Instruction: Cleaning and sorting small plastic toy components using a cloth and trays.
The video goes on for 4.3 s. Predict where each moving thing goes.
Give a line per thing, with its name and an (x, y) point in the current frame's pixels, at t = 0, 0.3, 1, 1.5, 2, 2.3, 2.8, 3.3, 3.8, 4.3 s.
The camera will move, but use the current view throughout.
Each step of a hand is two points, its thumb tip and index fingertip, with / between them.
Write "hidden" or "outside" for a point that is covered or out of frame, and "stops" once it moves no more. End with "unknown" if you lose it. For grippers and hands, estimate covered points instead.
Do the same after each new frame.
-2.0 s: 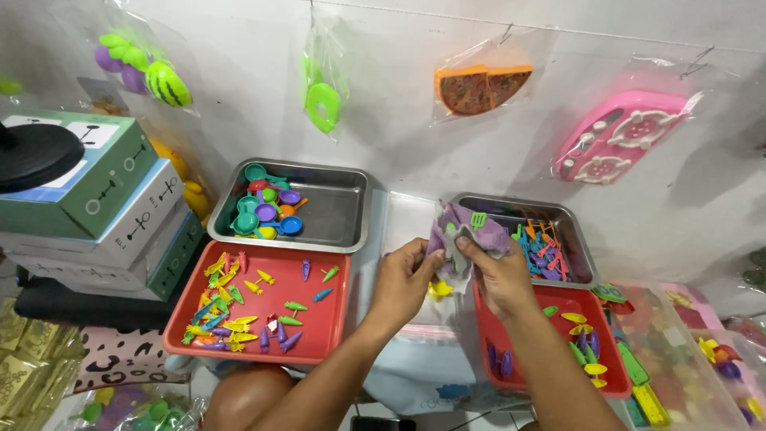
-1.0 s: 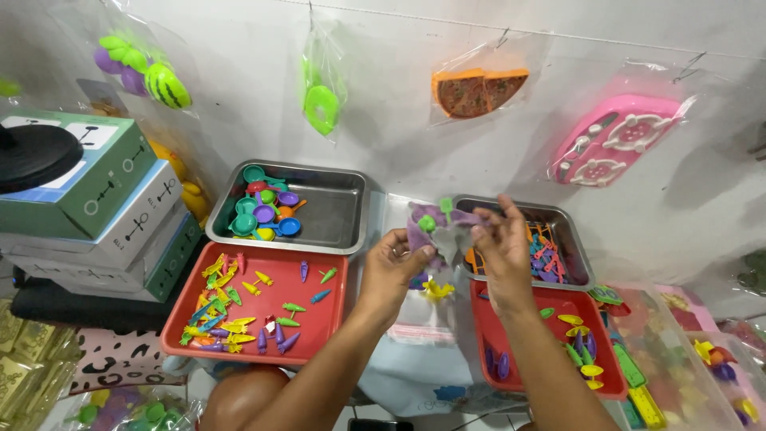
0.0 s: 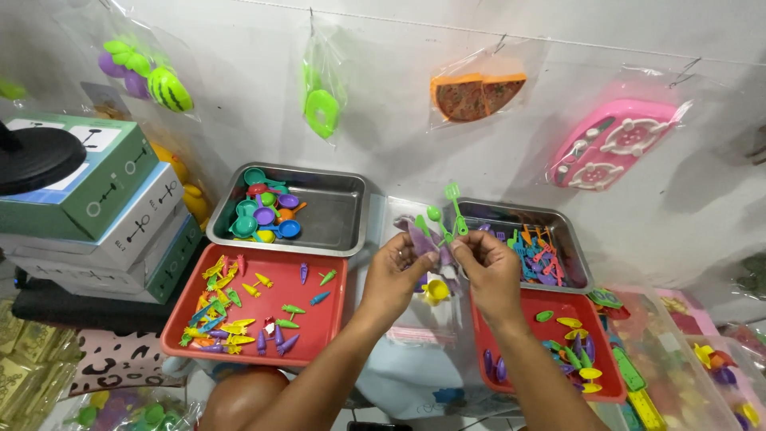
purple and grey cloth: (424, 249) (426, 248) (440, 266) (436, 265) (428, 284) (434, 283) (444, 288) (438, 293) (434, 291) (424, 269)
green toy utensil set: (443, 220) (454, 217) (445, 248) (450, 251) (440, 243) (444, 241) (448, 244) (441, 261) (429, 248) (473, 254)
left hand: (437, 256)/(432, 249) (430, 251)/(430, 256) (404, 235)/(424, 236) (419, 256)/(432, 245) (425, 253)/(431, 264) (428, 256)/(433, 260) (436, 261)/(439, 268) (442, 268)/(439, 269) (433, 266)/(435, 271) (396, 243)/(409, 244)
right hand: (455, 247)/(454, 246) (461, 244)/(461, 245) (468, 252)/(467, 241) (472, 253)/(469, 240) (459, 250)/(455, 242) (465, 243)/(463, 236) (468, 240)/(465, 233) (458, 248)/(455, 239) (449, 254)/(446, 242) (492, 237)/(485, 231)

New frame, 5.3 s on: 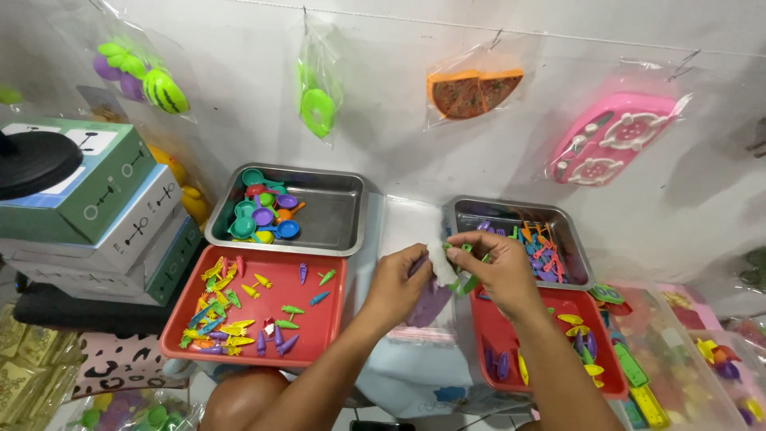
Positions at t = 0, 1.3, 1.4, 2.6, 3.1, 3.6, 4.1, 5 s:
purple and grey cloth: (432, 287) (434, 285) (433, 284) (423, 276) (416, 261) (413, 259) (415, 257) (421, 253)
green toy utensil set: (464, 263) (458, 283) (459, 284) (439, 279) (441, 238) (437, 250) (429, 279) (412, 292)
left hand: (431, 269)/(437, 272) (438, 269)/(435, 266) (438, 266)/(438, 267) (416, 251)/(423, 239) (408, 245)/(409, 232) (416, 247)/(418, 249) (420, 252)/(418, 236) (403, 228)/(412, 241)
right hand: (449, 256)/(448, 241) (452, 267)/(447, 256) (453, 267)/(449, 254) (450, 262)/(458, 225) (434, 259)/(436, 249) (426, 272)/(429, 261) (430, 278)/(428, 262) (428, 250)/(426, 221)

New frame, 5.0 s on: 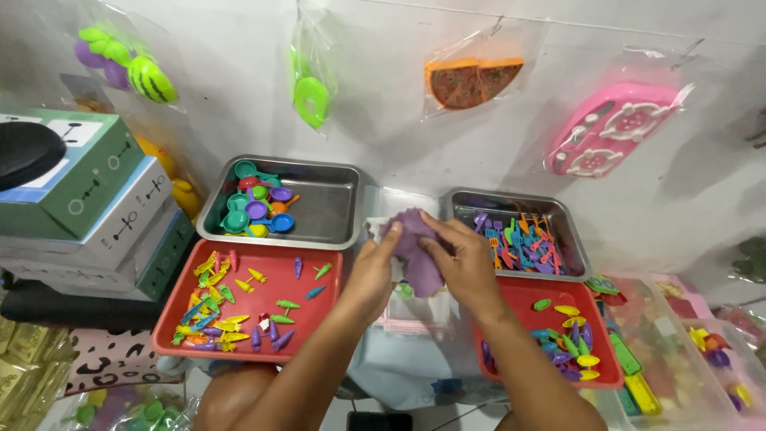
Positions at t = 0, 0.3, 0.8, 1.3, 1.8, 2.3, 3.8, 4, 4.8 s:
purple and grey cloth: (413, 248) (413, 252) (396, 234) (411, 228) (402, 229) (392, 235) (419, 266) (415, 265) (427, 277)
blue toy fish pair: hidden hidden hidden hidden hidden (532, 330) (456, 252) (444, 254) (442, 254)
left hand: (393, 223)/(403, 235) (394, 230)/(396, 246) (395, 229)/(405, 270) (398, 233)/(394, 278) (345, 197)/(373, 208) (405, 234)/(402, 230) (392, 277)/(406, 259) (418, 282)/(425, 240) (422, 265)/(425, 262)
right hand: (419, 244)/(417, 215) (413, 242)/(424, 234) (395, 259)/(407, 220) (425, 253)/(423, 234) (451, 221)/(450, 225) (501, 245)/(493, 235) (469, 247)/(463, 233) (452, 253)/(451, 236) (443, 255)/(437, 246)

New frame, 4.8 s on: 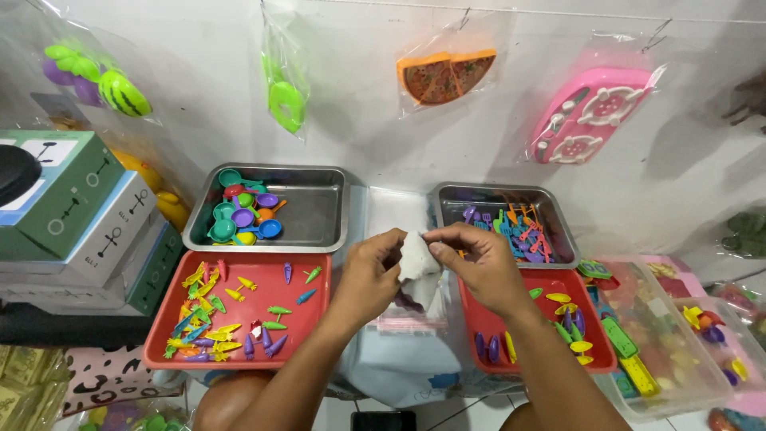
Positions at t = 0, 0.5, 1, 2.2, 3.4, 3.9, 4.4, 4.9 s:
purple and grey cloth: (418, 271) (415, 268) (419, 267) (418, 266) (417, 263) (407, 257) (419, 266) (416, 269)
left hand: (412, 259)/(415, 255) (415, 252)/(413, 263) (413, 248)/(414, 265) (416, 265)/(420, 259) (407, 266)/(421, 256) (401, 245)/(412, 243) (415, 253)/(414, 239) (414, 255)/(415, 238)
right hand: (433, 249)/(427, 239) (428, 259)/(419, 238) (428, 245)/(413, 236) (431, 249)/(426, 233) (427, 254)/(429, 223) (426, 252)/(425, 238) (429, 259)/(429, 251) (431, 242)/(434, 227)

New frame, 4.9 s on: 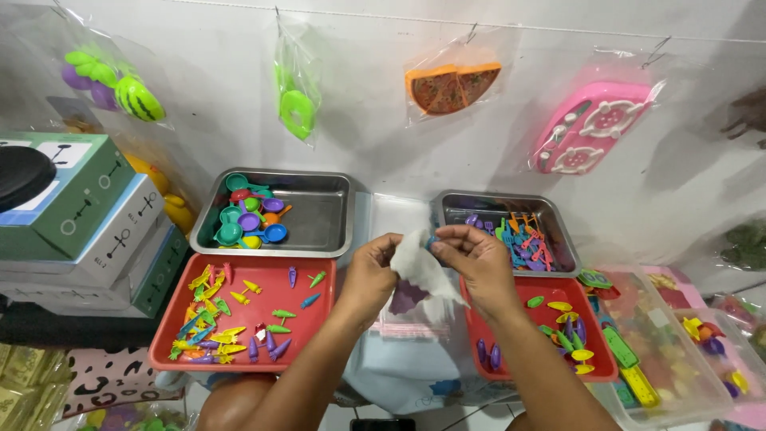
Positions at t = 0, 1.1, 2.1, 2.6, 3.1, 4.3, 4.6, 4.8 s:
purple and grey cloth: (419, 275) (411, 269) (415, 270) (344, 225) (423, 274) (509, 220) (409, 240) (414, 255)
blue toy fish pair: (431, 242) (431, 247) (429, 241) (418, 264) hidden (401, 301) stops
blue toy pan: (275, 232) (275, 232) (275, 232) (275, 232) (275, 232) (346, 202) hidden hidden
left hand: (417, 262)/(418, 245) (412, 258)/(401, 236) (402, 255)/(405, 245) (329, 222)/(337, 215) (357, 208)/(397, 224) (328, 226)/(325, 216) (393, 261)/(396, 259) (395, 266)/(394, 267)
right hand: (434, 248)/(436, 233) (420, 260)/(425, 231) (431, 265)/(431, 233) (428, 277)/(432, 251) (440, 262)/(446, 255) (567, 192)/(534, 184) (432, 250)/(425, 241) (433, 261)/(419, 240)

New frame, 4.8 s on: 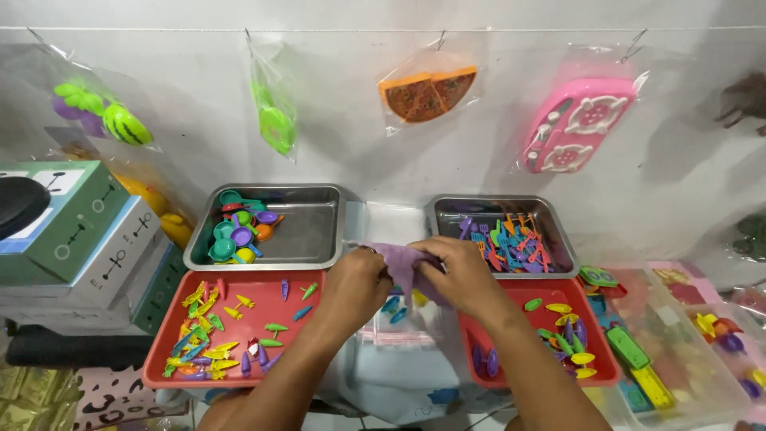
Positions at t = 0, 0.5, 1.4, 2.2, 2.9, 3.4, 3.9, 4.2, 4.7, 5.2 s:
purple and grey cloth: (403, 265) (400, 277) (416, 248) (404, 258) (403, 253) (403, 254) (426, 237) (463, 224) (498, 223) (501, 216)
blue toy pan: hidden hidden hidden hidden hidden hidden (395, 273) (391, 276) (387, 300) (387, 300)
left hand: (386, 276)/(385, 277) (381, 273)/(382, 276) (403, 265)/(409, 258) (403, 269)/(401, 257) (394, 256)/(396, 244) (396, 251)/(386, 253) (399, 266)/(394, 253) (390, 271)/(388, 262) (344, 257)/(340, 247) (259, 291)/(256, 281)
right hand: (423, 269)/(407, 249) (423, 268)/(401, 255) (423, 244)/(421, 246) (415, 248)/(405, 251) (416, 259)/(406, 264) (416, 255)/(421, 273) (445, 228)/(442, 245) (495, 208)/(485, 204) (537, 207)/(508, 200) (527, 207)/(517, 198)

